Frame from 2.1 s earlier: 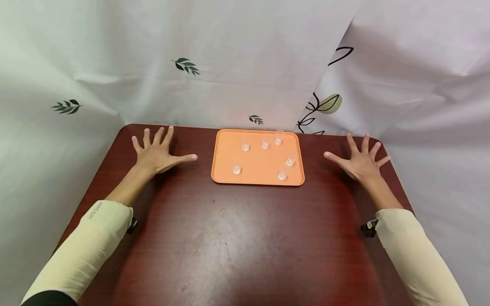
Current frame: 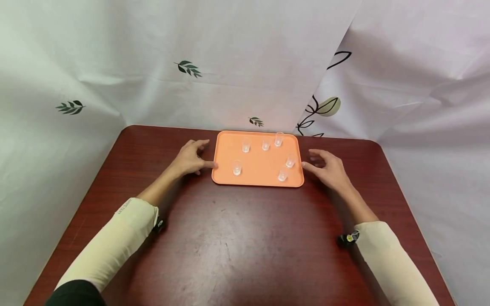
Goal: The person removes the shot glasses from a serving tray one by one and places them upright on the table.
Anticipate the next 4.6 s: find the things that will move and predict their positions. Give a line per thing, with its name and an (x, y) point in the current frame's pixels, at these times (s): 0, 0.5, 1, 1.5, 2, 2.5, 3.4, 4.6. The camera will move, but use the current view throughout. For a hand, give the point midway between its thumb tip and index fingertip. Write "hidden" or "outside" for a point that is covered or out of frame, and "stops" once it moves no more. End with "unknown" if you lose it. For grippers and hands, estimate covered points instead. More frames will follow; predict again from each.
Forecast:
clear shot glass: (291, 161) (291, 161) (292, 160) (292, 161) (296, 158) (308, 149) (312, 142) (308, 140)
right hand: (305, 157) (294, 158) (289, 160) (287, 160) (292, 156) (305, 146) (310, 137) (308, 138)

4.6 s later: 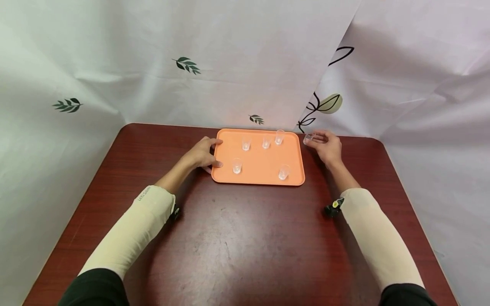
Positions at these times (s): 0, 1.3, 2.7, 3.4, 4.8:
clear shot glass: (284, 173) (284, 173) (284, 172) (285, 172) (315, 153)
right hand: (309, 136) (306, 152) (279, 171) (281, 170) (313, 149)

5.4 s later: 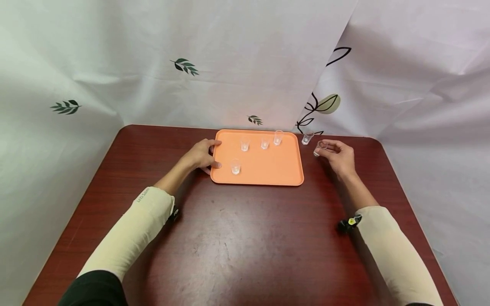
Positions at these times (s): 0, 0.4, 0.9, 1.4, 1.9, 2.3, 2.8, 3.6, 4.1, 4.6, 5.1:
clear shot glass: (318, 149) (320, 145) (322, 141) stops
right hand: (318, 145) (319, 141) (321, 137) (322, 137) (324, 142) (322, 147) (306, 149) (287, 143) (280, 138) (276, 136) (276, 138)

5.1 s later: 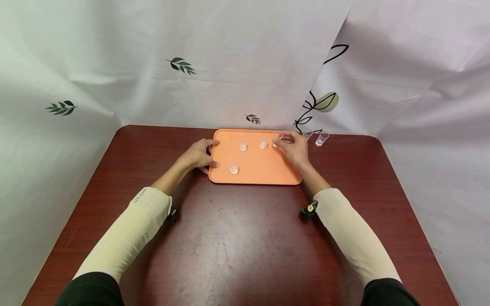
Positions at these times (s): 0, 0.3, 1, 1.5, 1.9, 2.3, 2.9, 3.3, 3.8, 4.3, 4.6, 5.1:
clear shot glass: (276, 140) (279, 143) (287, 147) (297, 150) (305, 151) (315, 151) (328, 149) (334, 146) (335, 142) stops
right hand: (274, 137) (277, 139) (285, 144) (295, 145) (305, 147) (315, 147) (329, 145) (335, 142) (336, 140) (336, 138) (337, 141) (340, 145)

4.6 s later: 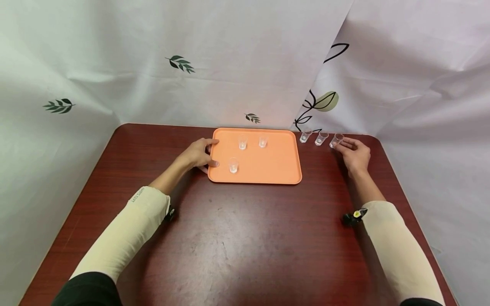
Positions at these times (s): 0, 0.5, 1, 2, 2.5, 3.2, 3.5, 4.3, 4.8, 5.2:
clear shot glass: (263, 141) (263, 141) (263, 141) (263, 141) (263, 141) (263, 141) (263, 141) (263, 141) (265, 143) (272, 147)
right hand: (337, 140) (339, 145) (336, 150) (304, 144) (289, 143) (274, 142) (269, 141) (259, 137) (260, 139) (268, 142)

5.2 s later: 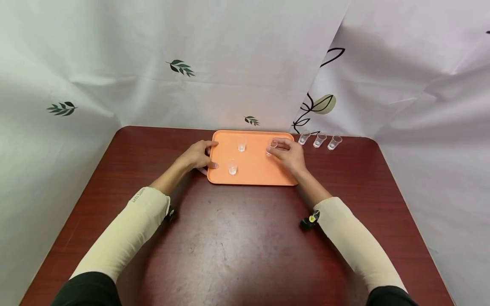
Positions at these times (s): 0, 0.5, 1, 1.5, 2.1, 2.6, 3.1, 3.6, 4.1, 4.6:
clear shot glass: (271, 149) (280, 152) (288, 156) (296, 155) (305, 158) (317, 157) (327, 156) (335, 154) stops
right hand: (267, 144) (277, 148) (286, 150) (293, 150) (305, 153) (317, 153) (328, 151) (336, 150) (337, 150) (342, 157)

